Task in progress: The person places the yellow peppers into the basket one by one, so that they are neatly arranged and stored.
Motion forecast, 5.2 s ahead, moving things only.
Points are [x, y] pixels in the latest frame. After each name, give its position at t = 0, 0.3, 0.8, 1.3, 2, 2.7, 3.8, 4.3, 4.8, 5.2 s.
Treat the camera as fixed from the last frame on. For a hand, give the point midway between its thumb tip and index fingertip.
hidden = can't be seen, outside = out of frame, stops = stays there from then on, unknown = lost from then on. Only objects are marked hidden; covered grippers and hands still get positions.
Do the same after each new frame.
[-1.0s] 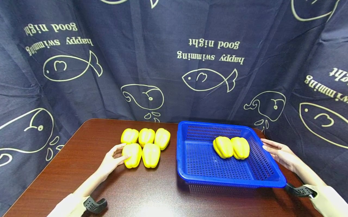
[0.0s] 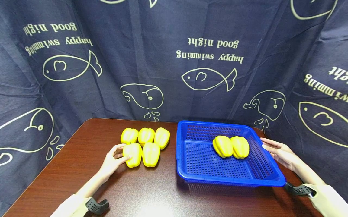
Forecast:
yellow bell pepper: [133, 155] [132, 155] [131, 153] [138, 150] [158, 144] [184, 140] [208, 134] [210, 137] [209, 142] [208, 144]
left hand: [127, 151] [127, 151] [125, 150] [131, 147] [153, 140] [180, 135] [206, 129] [210, 132] [210, 137] [209, 140]

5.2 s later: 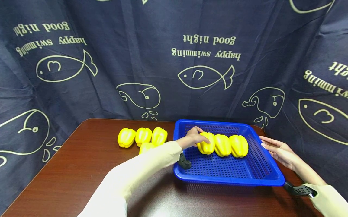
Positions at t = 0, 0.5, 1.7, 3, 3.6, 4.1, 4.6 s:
left hand: [207, 139] [205, 140] [206, 140] [197, 127] [175, 124] [155, 126] [135, 130]

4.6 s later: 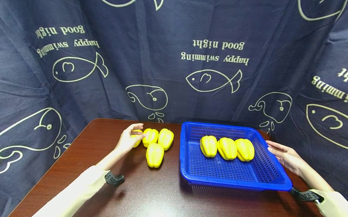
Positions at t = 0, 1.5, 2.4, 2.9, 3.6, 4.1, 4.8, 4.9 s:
left hand: [144, 130] [131, 131] [131, 134] [132, 135] [132, 137] [131, 138] [127, 138] [128, 138]

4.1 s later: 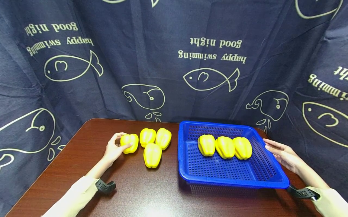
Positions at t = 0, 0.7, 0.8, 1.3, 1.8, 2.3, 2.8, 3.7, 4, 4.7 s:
yellow bell pepper: [129, 143] [126, 142] [128, 143] [136, 142] [153, 140] [170, 139] [186, 140] [218, 149] [227, 152] [241, 155]
left hand: [128, 139] [124, 138] [125, 138] [135, 138] [152, 137] [168, 135] [187, 134] [219, 145] [228, 148] [243, 150]

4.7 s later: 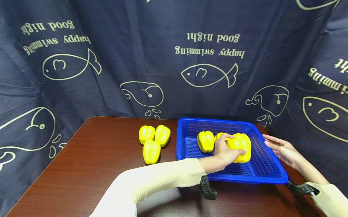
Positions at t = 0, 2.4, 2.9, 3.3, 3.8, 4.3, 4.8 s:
yellow bell pepper: [239, 151] [251, 163] stops
left hand: [241, 146] [252, 159] unknown

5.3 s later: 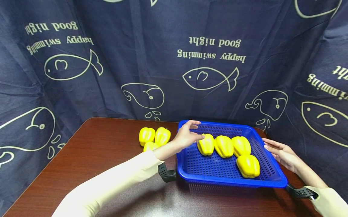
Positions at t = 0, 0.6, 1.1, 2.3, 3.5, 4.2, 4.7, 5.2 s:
yellow bell pepper: [151, 149] [151, 149] [151, 149] [151, 149] [153, 156] stops
left hand: [203, 130] [180, 128] [166, 132] [151, 144] [150, 150] stops

